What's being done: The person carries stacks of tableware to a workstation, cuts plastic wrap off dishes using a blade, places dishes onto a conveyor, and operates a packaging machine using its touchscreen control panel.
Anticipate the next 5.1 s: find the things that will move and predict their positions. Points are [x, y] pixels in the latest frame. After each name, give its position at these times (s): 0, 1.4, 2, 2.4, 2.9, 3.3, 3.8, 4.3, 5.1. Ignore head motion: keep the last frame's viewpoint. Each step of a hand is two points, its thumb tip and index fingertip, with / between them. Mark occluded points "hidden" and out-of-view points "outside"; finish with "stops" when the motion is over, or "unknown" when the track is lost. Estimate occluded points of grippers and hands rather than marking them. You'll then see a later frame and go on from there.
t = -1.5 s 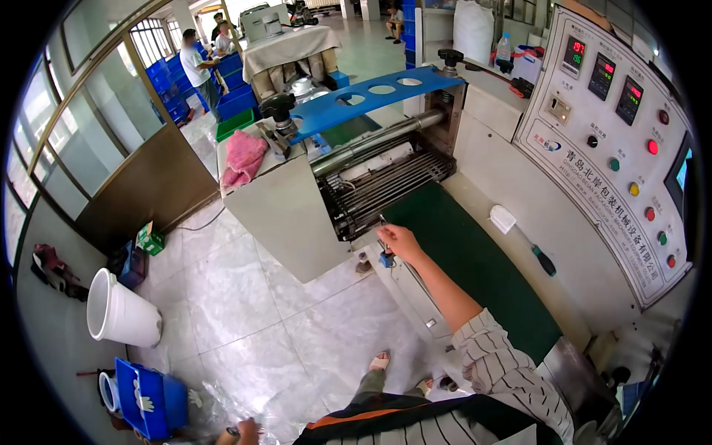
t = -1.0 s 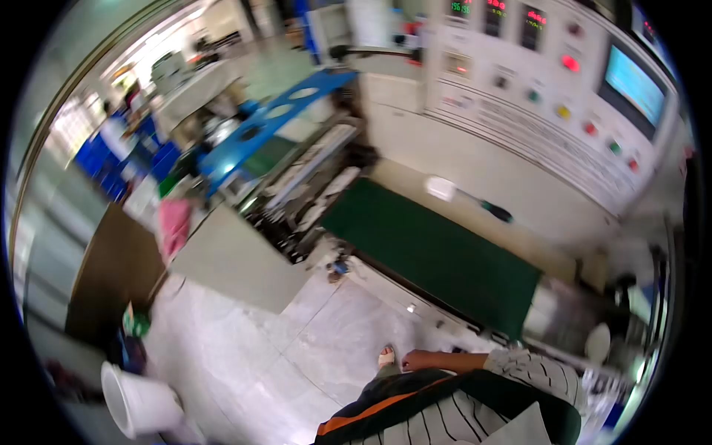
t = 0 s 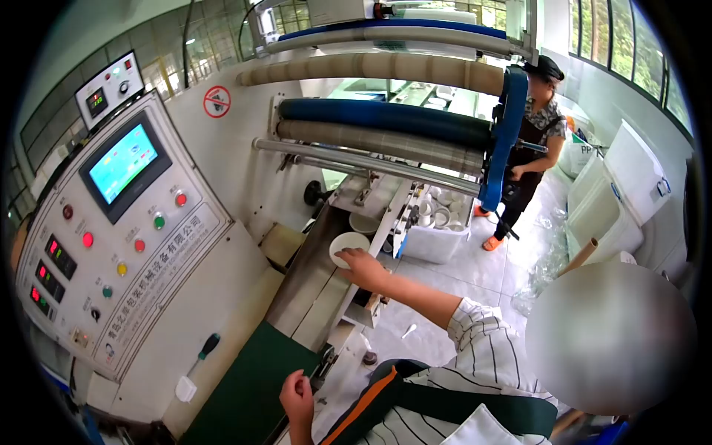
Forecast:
left hand: [306, 380]/[302, 375] [282, 397]/[282, 401] [286, 402]/[285, 406] [289, 401]/[287, 405] [287, 394]/[286, 401] [290, 387]/[288, 393] [292, 393]/[291, 399] stops
right hand: [341, 271]/[337, 255] [124, 236]/[114, 221] [117, 226]/[119, 223] [118, 223]/[119, 221] [124, 216]/[128, 215] [130, 211]/[120, 200] [132, 214]/[118, 205] [136, 224]/[136, 221] [139, 215]/[133, 194]

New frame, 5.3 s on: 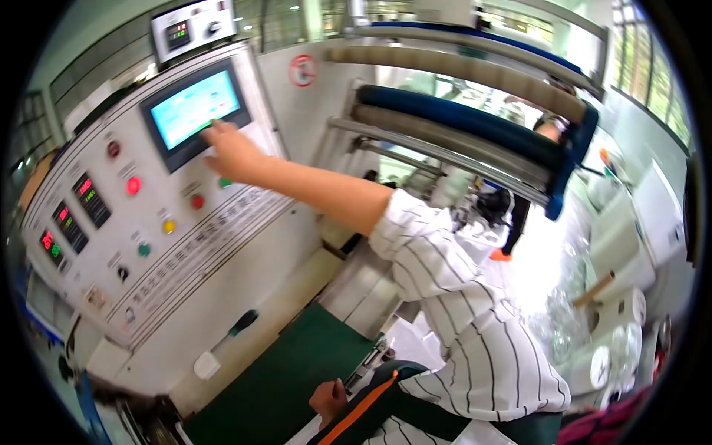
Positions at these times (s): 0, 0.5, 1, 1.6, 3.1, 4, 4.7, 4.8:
right hand: [209, 162]/[207, 135] [232, 148]/[229, 119] [245, 146]/[244, 118] [325, 163]/[319, 133] [397, 407]/[370, 398] [670, 222]/[679, 215] [488, 230]/[499, 172] [431, 249]/[430, 208]

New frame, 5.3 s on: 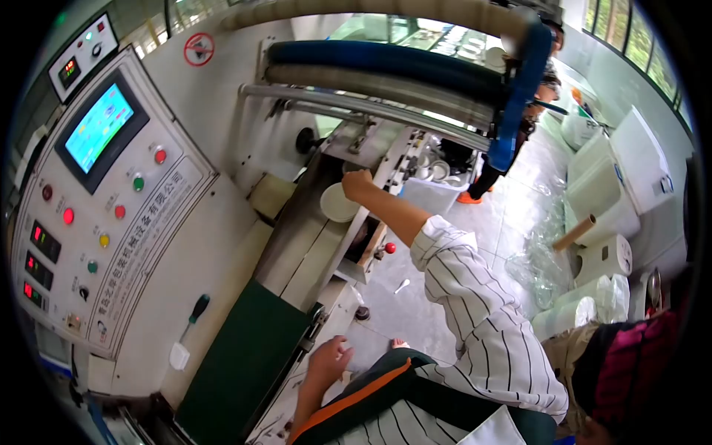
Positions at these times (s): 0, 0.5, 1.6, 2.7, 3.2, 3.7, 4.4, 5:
white ceramic bowl: [338, 202] [287, 304] [379, 363] [515, 143] [462, 68] [479, 56] hidden hidden
white ceramic bowl: [355, 170] [300, 265] [383, 359] [521, 139] [464, 65] [478, 55] hidden hidden
left hand: [350, 353]/[343, 343] [272, 307]/[256, 303] [365, 376]/[354, 355] [522, 171]/[513, 167] [509, 132]/[499, 132] [512, 120]/[500, 123] [547, 246]/[535, 258] [482, 327]/[469, 338]
right hand: [351, 194]/[350, 186] [296, 250]/[297, 233] [388, 348]/[378, 333] [527, 141]/[523, 139] [473, 65]/[471, 64] [483, 62]/[480, 57] [539, 238]/[533, 247] [361, 313]/[348, 324]

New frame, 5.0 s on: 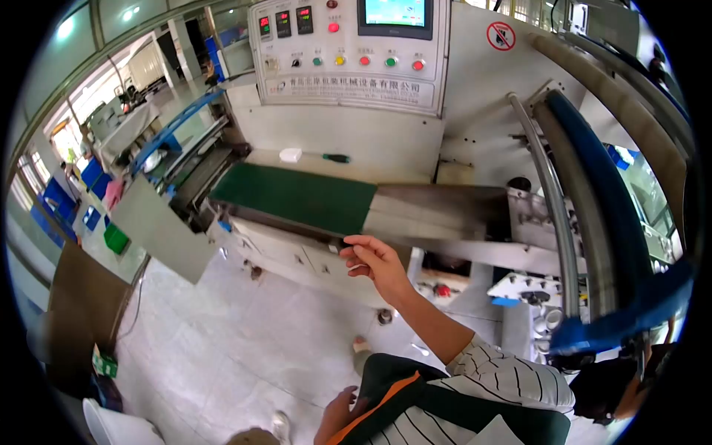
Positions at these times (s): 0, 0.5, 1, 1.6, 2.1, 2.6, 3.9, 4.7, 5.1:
left hand: [367, 400]/[355, 390] [302, 266]/[304, 257] [285, 209]/[290, 205] [290, 209]/[291, 208] [290, 211]/[291, 208] [301, 238]/[306, 233] [301, 235]/[304, 232] [300, 243]/[306, 240] [304, 251]/[312, 249]
right hand: [361, 242]/[349, 235] [458, 96]/[464, 90] [335, 94]/[350, 87] [361, 37]/[363, 28] [366, 32]/[368, 25] [373, 27]/[374, 20] [368, 25]/[369, 17] [377, 25]/[388, 13] [361, 56]/[362, 46]

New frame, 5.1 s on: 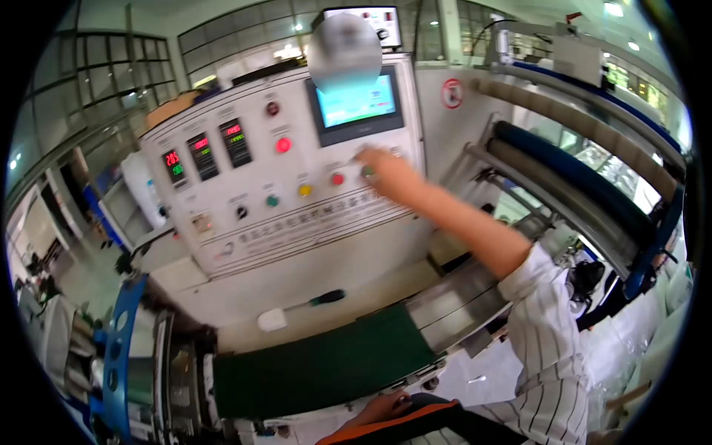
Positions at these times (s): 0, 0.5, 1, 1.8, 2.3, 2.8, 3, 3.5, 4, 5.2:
right hand: [369, 179]/[361, 164] [337, 125]/[336, 114] [335, 121]/[336, 111] [363, 130]/[363, 121] [367, 121]/[367, 114] [372, 120]/[376, 116] [370, 126]/[376, 120] [366, 134]/[371, 128] [360, 126]/[361, 119] [367, 138]/[367, 129]

